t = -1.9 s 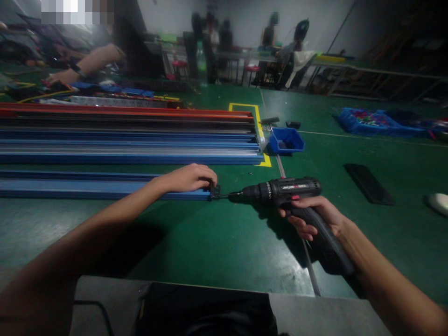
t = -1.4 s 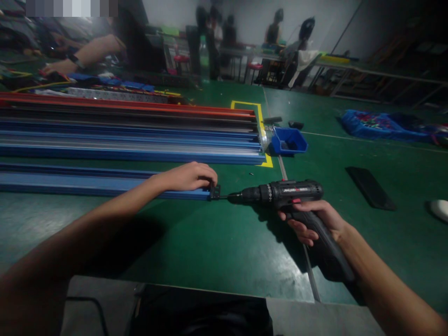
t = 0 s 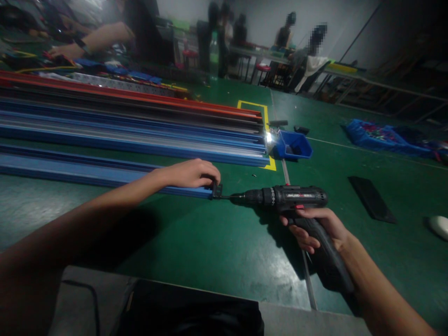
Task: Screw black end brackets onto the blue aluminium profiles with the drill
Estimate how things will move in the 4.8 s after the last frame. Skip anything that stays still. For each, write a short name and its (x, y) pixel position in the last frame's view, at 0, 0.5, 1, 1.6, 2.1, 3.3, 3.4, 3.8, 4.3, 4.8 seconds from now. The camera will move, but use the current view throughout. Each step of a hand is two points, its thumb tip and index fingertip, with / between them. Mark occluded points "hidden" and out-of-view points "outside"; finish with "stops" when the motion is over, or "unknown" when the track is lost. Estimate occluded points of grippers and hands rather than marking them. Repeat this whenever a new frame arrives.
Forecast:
left hand: (213, 181)/(217, 187) (213, 181)/(217, 187) (214, 181)/(218, 187) (213, 181)/(219, 187) (214, 185)/(227, 180) (216, 180)/(217, 185) (216, 180)/(218, 185) (216, 181)/(223, 181) stops
right hand: (295, 210)/(284, 222) (297, 210)/(285, 222) (296, 210)/(285, 223) (296, 211)/(284, 224) (305, 206)/(291, 220) (302, 203)/(286, 217) (302, 203)/(286, 217) (302, 203)/(286, 217) (304, 204)/(295, 210) (298, 214)/(289, 218)

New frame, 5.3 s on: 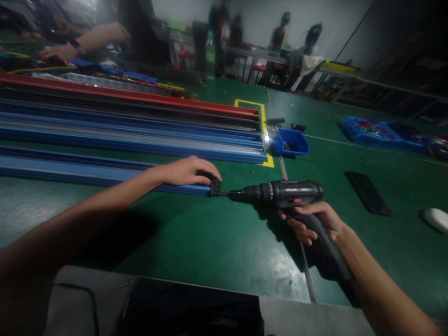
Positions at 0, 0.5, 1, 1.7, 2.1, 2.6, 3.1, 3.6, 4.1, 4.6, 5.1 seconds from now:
right hand: (295, 210)/(284, 217) (294, 208)/(283, 216) (292, 208)/(282, 216) (293, 211)/(282, 218) (292, 211)/(282, 217) (292, 210)/(275, 215) (296, 216)/(279, 221) (291, 210)/(280, 217) (291, 209)/(282, 217) (290, 209)/(281, 218) (293, 215)/(273, 217)

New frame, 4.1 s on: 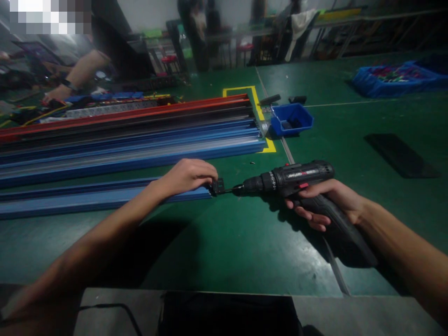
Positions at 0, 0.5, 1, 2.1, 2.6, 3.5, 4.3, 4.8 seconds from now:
left hand: (214, 179)/(217, 182) (215, 179)/(215, 183) (214, 178)/(215, 183) (213, 178)/(215, 183) (211, 175)/(212, 182) (203, 170)/(206, 175) stops
right hand: (299, 194)/(291, 206) (299, 195)/(290, 207) (302, 201)/(281, 207) (305, 206)/(290, 211) (303, 201)/(284, 205) (286, 188)/(271, 195) (287, 193)/(266, 196) (285, 192)/(271, 196)

